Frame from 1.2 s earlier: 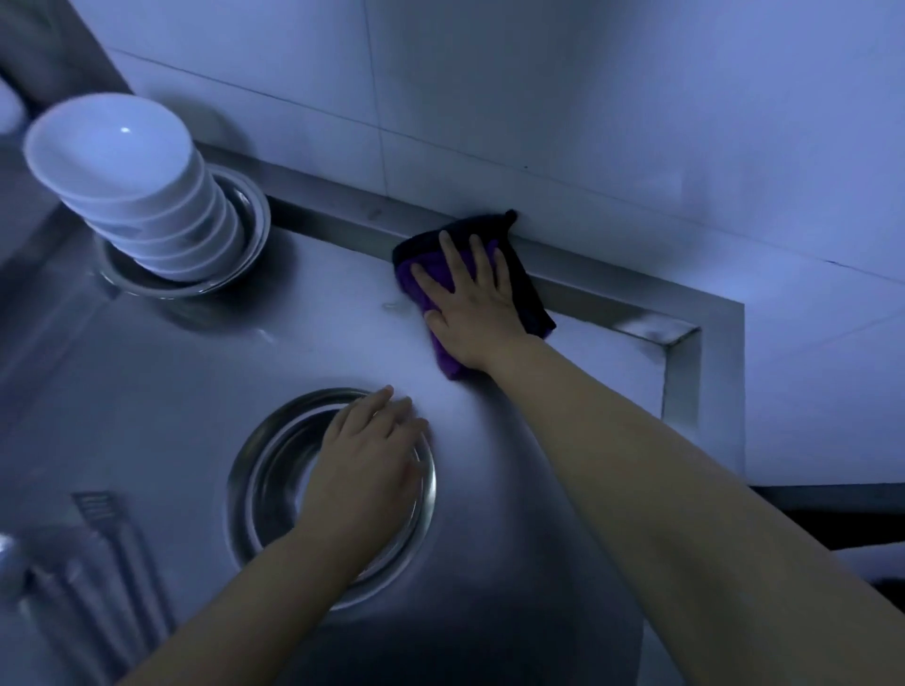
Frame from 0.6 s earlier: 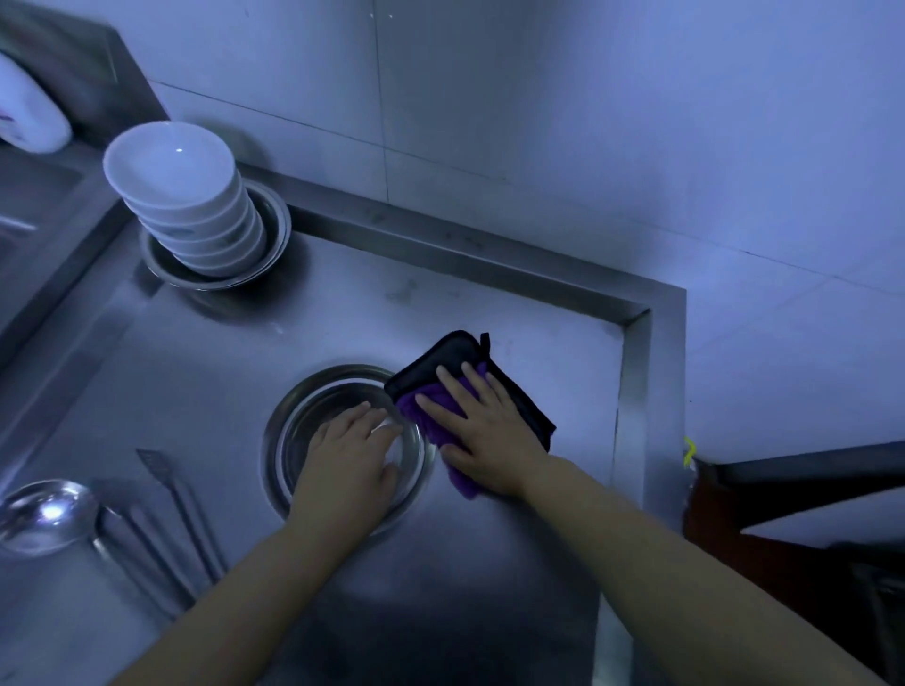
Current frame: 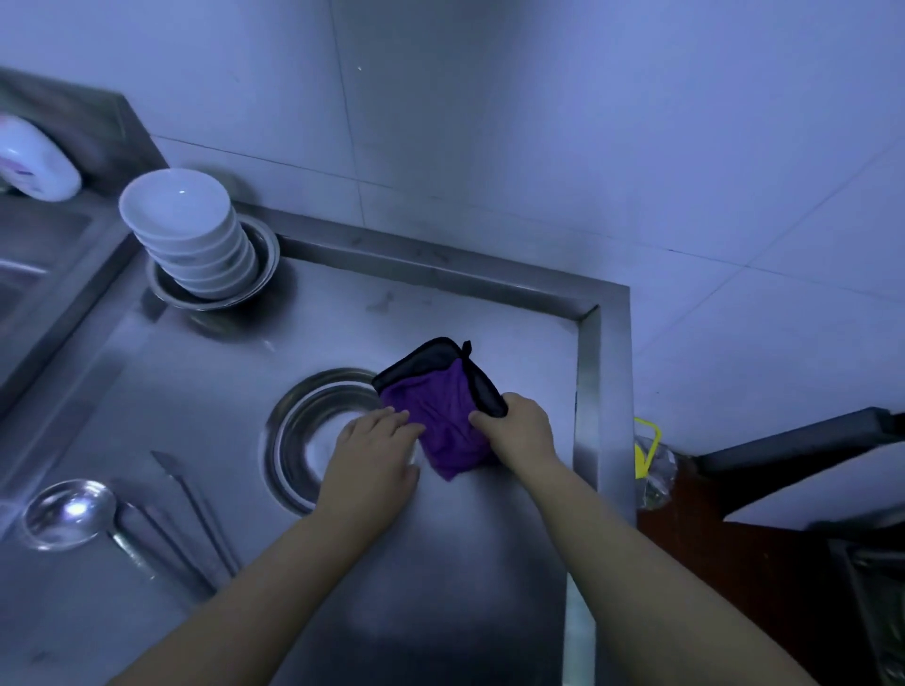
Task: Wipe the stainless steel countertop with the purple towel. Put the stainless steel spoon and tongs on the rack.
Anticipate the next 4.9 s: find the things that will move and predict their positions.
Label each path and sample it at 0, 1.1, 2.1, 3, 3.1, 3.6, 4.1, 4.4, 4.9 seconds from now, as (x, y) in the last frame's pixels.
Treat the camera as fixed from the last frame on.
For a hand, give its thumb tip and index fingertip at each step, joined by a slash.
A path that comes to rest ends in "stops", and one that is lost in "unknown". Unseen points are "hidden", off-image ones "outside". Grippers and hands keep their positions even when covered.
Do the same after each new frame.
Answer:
purple towel with black edge: (443, 406) outside outside outside outside outside stops
left hand: (417, 460)/(424, 417) outside outside outside/(469, 670) outside/(454, 677) outside/(165, 681) outside outside/(4, 581) outside
right hand: (474, 415)/(491, 423) outside outside outside outside outside/(340, 661) (101, 622)/(139, 567) (96, 596)/(131, 561) (98, 612)/(163, 531)

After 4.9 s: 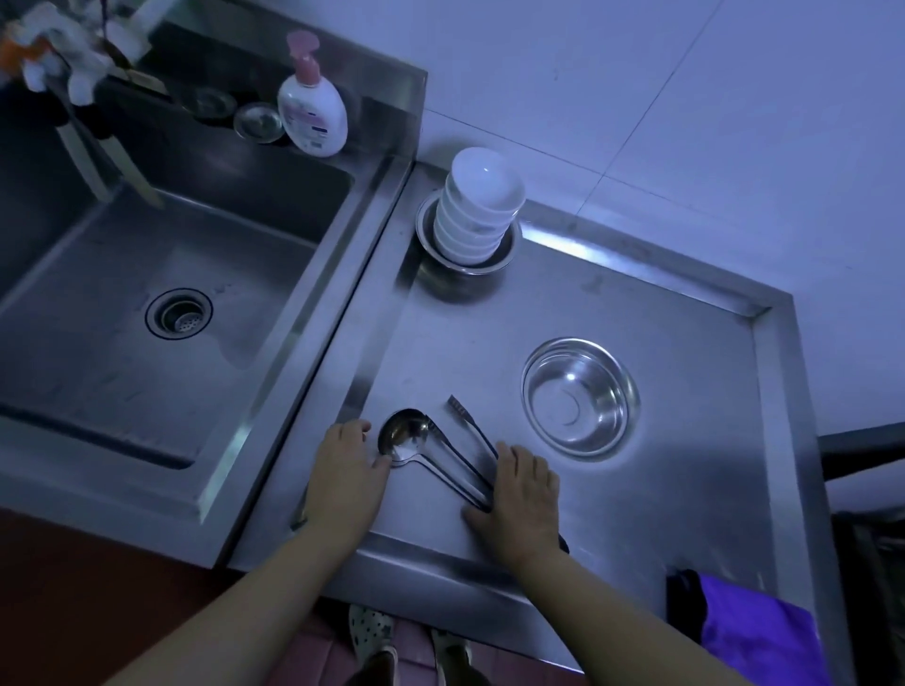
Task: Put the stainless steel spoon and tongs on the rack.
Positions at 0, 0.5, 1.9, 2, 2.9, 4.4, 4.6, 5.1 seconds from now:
stainless steel spoon and tongs: (458, 464) (448, 461) outside outside hidden hidden hidden hidden
left hand: (384, 456)/(368, 424) (385, 442)/(380, 439) unknown
right hand: (465, 510)/(496, 454) (479, 503)/(486, 484) outside outside unknown

